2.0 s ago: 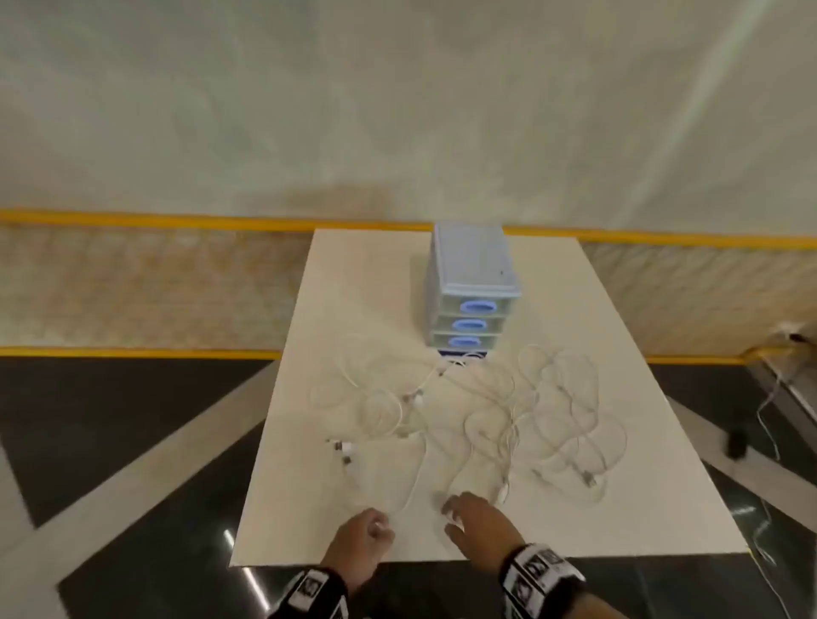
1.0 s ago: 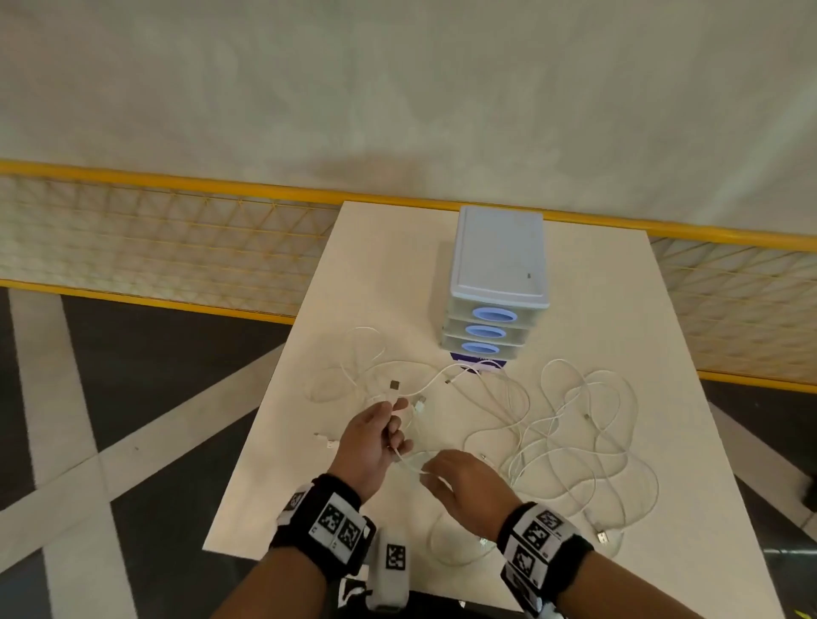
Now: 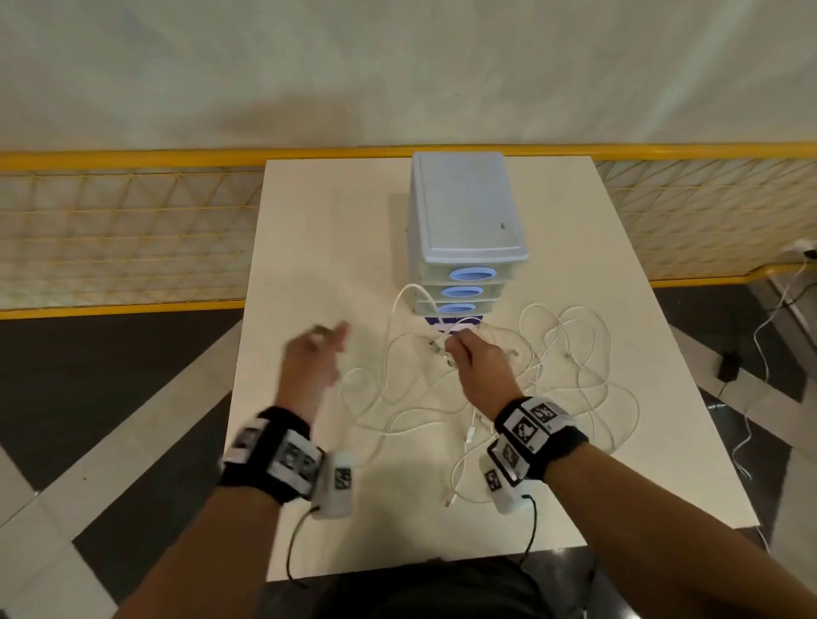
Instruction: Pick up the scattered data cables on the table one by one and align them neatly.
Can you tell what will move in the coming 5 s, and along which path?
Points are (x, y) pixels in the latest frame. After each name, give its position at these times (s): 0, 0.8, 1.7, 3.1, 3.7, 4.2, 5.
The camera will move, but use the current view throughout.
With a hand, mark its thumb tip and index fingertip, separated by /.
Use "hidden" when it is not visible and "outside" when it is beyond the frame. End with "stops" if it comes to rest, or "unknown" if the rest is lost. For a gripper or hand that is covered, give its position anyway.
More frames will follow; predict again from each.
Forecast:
bunch of white USB data cables: (396, 370) (390, 357) (394, 363) (433, 391) (450, 383) (452, 375) (396, 353)
left hand: (344, 323)/(344, 347) (319, 321)/(313, 326) (319, 310)/(336, 320) (353, 350)/(369, 366) (410, 343)/(419, 362) (448, 346)/(441, 362) (288, 272)/(302, 295)
right hand: (450, 343)/(450, 353) (485, 336)/(482, 349) (473, 373)/(482, 385) (511, 380)/(514, 375) (522, 360)/(528, 381) (462, 348)/(463, 357) (457, 366)/(466, 386)

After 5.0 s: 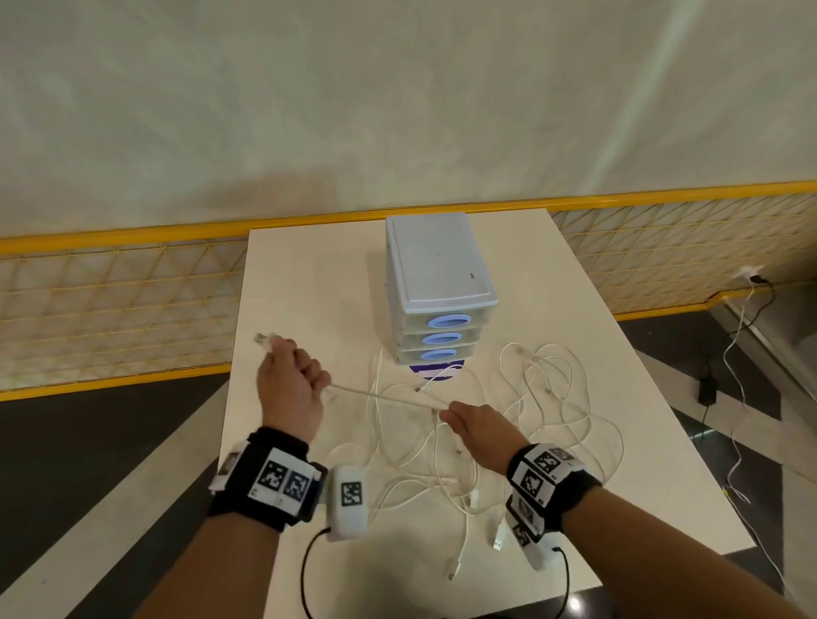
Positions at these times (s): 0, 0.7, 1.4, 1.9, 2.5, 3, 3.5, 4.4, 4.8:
bunch of white USB data cables: (383, 402) (401, 402) (412, 422) (409, 408) (386, 438) (382, 434) (390, 436) (383, 427) (419, 441)
left hand: (276, 333)/(290, 354) (360, 368)/(374, 379) (405, 384)/(417, 402) (340, 381)/(356, 392) (309, 398)/(328, 418) (336, 390)/(345, 412) (388, 396)/(395, 418) (275, 351)/(278, 384) (422, 409)/(413, 432)
right hand: (442, 410)/(454, 429) (437, 412)/(439, 425) (421, 417)/(425, 429) (501, 408)/(504, 420) (438, 436)/(451, 441) (460, 448)/(460, 464) (391, 414)/(384, 427) (467, 428)/(483, 451) (421, 426)/(432, 437)

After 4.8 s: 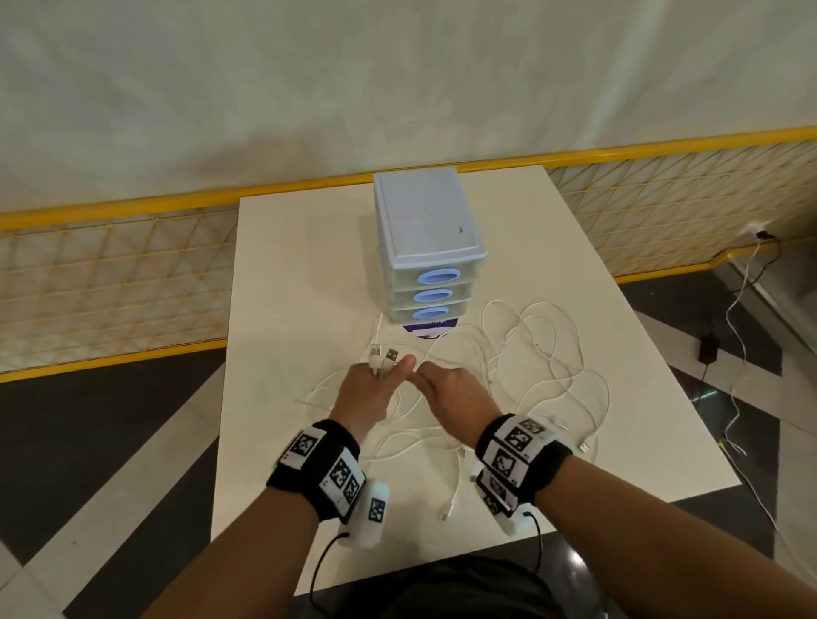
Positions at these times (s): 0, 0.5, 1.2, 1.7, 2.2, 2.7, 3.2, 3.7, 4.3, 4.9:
bunch of white USB data cables: (408, 389) (399, 367) (401, 373) (409, 385) (393, 387) (403, 380) (388, 370) (385, 365) (400, 379) (401, 380)
left hand: (410, 359)/(403, 381) (321, 319)/(331, 335) (332, 321)/(336, 332) (352, 346)/(356, 359) (340, 343)/(336, 366) (384, 348)/(359, 364) (381, 328)/(387, 362) (307, 292)/(307, 331) (398, 345)/(390, 376) (399, 380)/(404, 385)
right hand: (410, 375)/(423, 387) (482, 367)/(489, 381) (471, 376)/(476, 387) (509, 373)/(513, 358) (460, 403)/(461, 400) (444, 358)/(449, 373) (384, 363)/(393, 374) (420, 364)/(435, 381) (400, 361)/(412, 373) (413, 362)/(422, 375)

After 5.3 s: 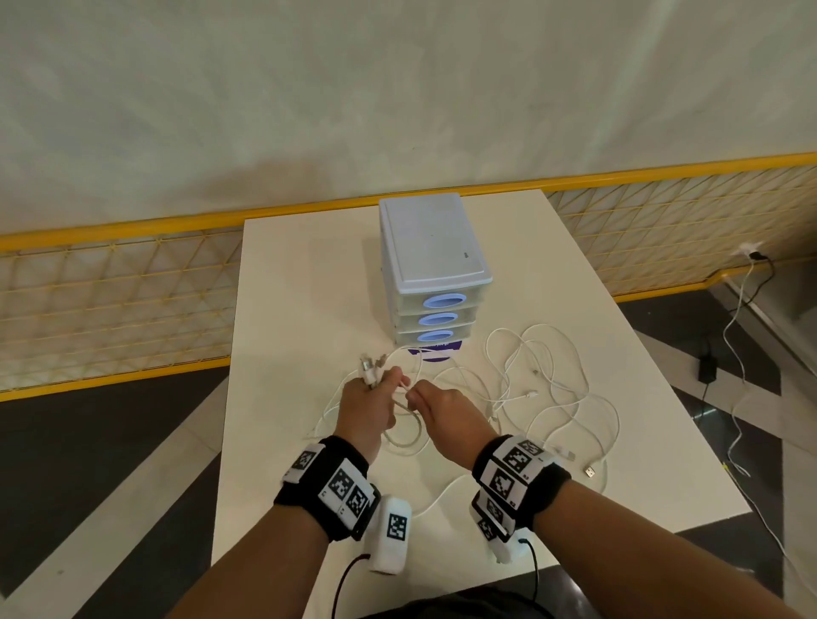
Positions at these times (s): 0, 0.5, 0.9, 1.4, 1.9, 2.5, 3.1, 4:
bunch of white USB data cables: (406, 402) (406, 386) (407, 386) (405, 381) (401, 389) (411, 381) (432, 396) (439, 390)
left hand: (395, 369)/(400, 385) (333, 332)/(341, 342) (399, 357)/(407, 367) (354, 332)/(362, 348) (386, 351)/(395, 365) (320, 332)/(332, 341) (347, 359)/(348, 376) (392, 370)/(374, 385)
right hand: (408, 395)/(411, 402) (479, 368)/(483, 379) (414, 378)/(419, 385) (462, 372)/(467, 385) (409, 382)/(412, 389) (501, 382)/(510, 396) (520, 399)/(517, 372) (505, 438)/(499, 437)

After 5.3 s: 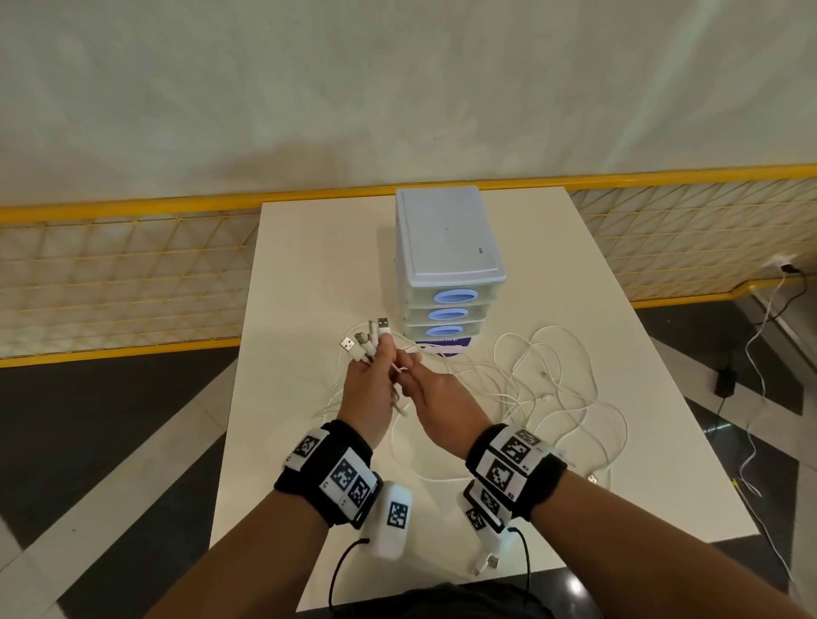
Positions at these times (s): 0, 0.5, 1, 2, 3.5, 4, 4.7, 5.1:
bunch of white USB data cables: (408, 376) (385, 371) (410, 375) (423, 381) (437, 388) (431, 378) (423, 372) (413, 370)
left hand: (385, 334)/(400, 362) (286, 302)/(274, 318) (397, 346)/(400, 359) (427, 358)/(428, 372) (355, 349)/(362, 368) (411, 363)/(396, 366) (405, 340)/(408, 371) (366, 320)/(366, 346)
right hand: (401, 375)/(395, 374) (489, 359)/(495, 375) (416, 378)/(424, 381) (430, 387)/(437, 391) (496, 497)/(501, 491) (465, 378)/(457, 392) (412, 371)/(406, 392) (411, 382)/(417, 396)

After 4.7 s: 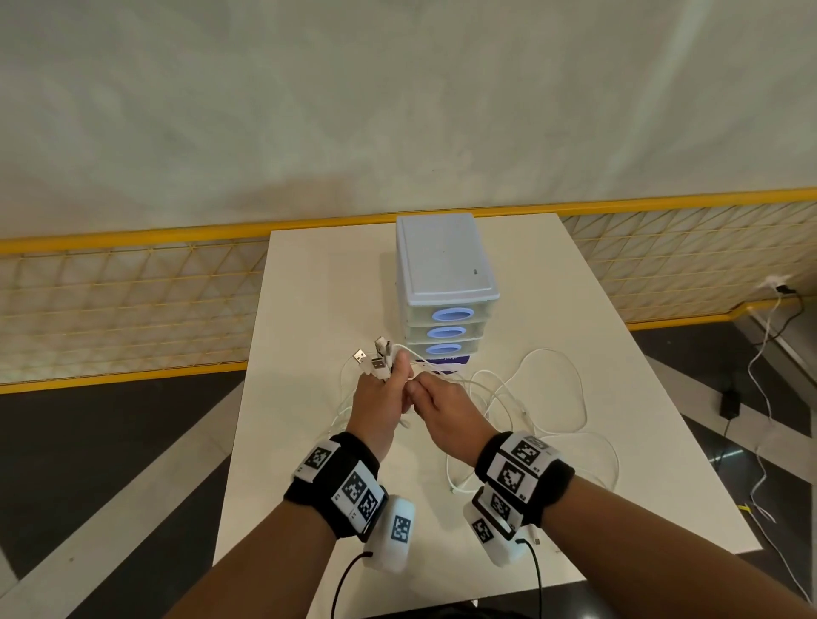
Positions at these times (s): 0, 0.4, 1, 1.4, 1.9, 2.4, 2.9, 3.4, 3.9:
bunch of white USB data cables: (421, 383) (412, 382) (405, 385) (429, 384) (413, 376) (426, 386) (448, 394) (454, 396) (458, 394)
left hand: (404, 353)/(407, 382) (367, 335)/(368, 358) (310, 318)/(306, 337) (425, 374)/(424, 385) (334, 317)/(335, 331) (391, 353)/(386, 366) (390, 387)/(391, 404) (340, 347)/(329, 376) (378, 365)/(363, 385)
right hand: (411, 383)/(406, 402) (410, 393)/(416, 408) (483, 390)/(492, 405) (429, 398)/(436, 402) (479, 382)/(487, 393) (439, 393)/(447, 402) (514, 381)/(516, 400) (563, 434)/(562, 429) (536, 466)/(538, 464)

